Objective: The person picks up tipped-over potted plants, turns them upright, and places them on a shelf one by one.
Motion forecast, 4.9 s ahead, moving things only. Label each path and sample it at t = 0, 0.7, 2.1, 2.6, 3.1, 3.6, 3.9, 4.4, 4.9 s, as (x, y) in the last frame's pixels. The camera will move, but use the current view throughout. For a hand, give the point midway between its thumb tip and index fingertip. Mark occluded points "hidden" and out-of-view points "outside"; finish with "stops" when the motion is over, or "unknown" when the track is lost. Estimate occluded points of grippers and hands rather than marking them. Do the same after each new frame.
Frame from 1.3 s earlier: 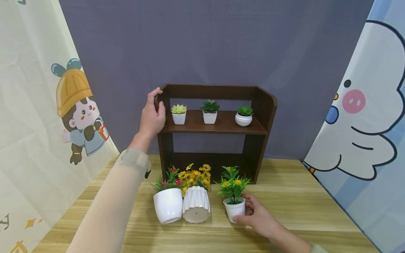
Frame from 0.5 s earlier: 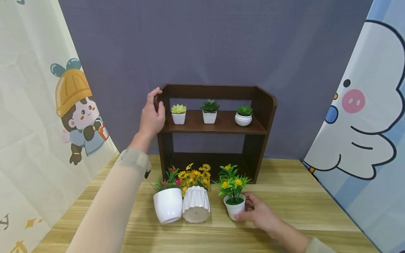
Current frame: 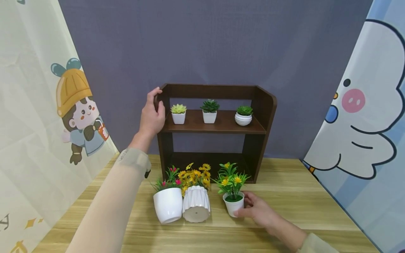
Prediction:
leafy yellow-flowered plant in small white pot: (233, 197) (234, 194) (231, 198) (232, 197) (232, 198) (231, 198) (231, 197) (234, 188) (235, 173)
right hand: (239, 205) (238, 202) (237, 209) (237, 211) (237, 209) (236, 210) (237, 209) (237, 198) (239, 180)

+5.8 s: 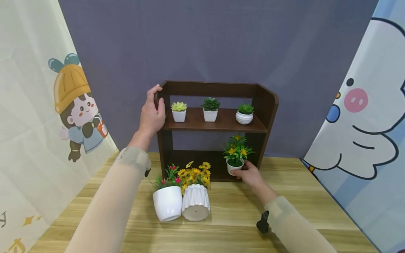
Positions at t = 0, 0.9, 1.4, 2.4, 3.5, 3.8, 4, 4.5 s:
right hand: (237, 167) (237, 167) (239, 166) (239, 167) (242, 186) (237, 194) (232, 197) (221, 199)

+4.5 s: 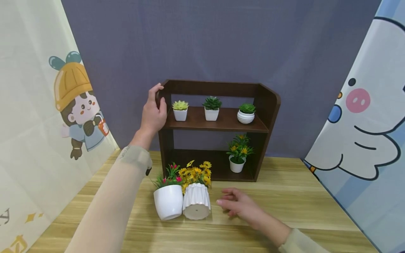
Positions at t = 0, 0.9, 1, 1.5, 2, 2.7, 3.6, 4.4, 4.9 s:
yellow daisies in ribbed white pot: (196, 192) (196, 192) (196, 192) (196, 192) (196, 192) (198, 191) (198, 190) (199, 186) (200, 185)
right hand: (222, 198) (205, 199) (204, 199) (202, 198) (201, 197) (201, 197) (203, 197) stops

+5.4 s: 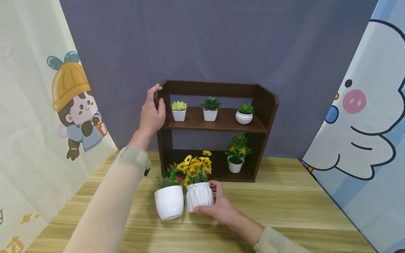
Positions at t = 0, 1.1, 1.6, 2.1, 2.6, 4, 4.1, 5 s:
yellow daisies in ribbed white pot: (199, 185) (198, 185) (200, 186) (202, 186) (204, 188) stops
right hand: (204, 196) (204, 198) (206, 201) (207, 203) (211, 204) (210, 201) (210, 201) (207, 204)

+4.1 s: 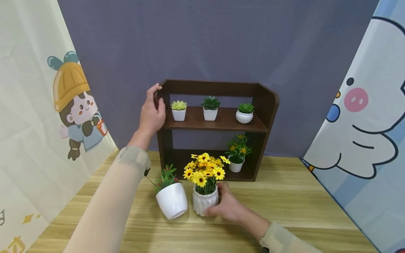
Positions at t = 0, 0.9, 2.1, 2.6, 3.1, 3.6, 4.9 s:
yellow daisies in ribbed white pot: (205, 188) (207, 189) (207, 190) (207, 189) (207, 189) (209, 184) (211, 159)
right hand: (210, 201) (207, 203) (209, 204) (207, 203) (208, 203) (208, 197) (213, 167)

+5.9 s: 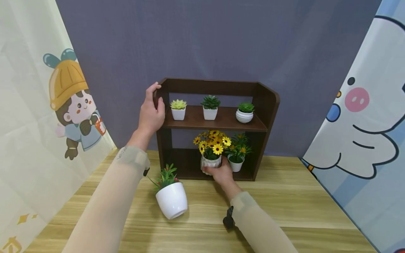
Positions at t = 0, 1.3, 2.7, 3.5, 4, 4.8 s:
right hand: (214, 163) (214, 162) (218, 168) (212, 190) (192, 197) (178, 198)

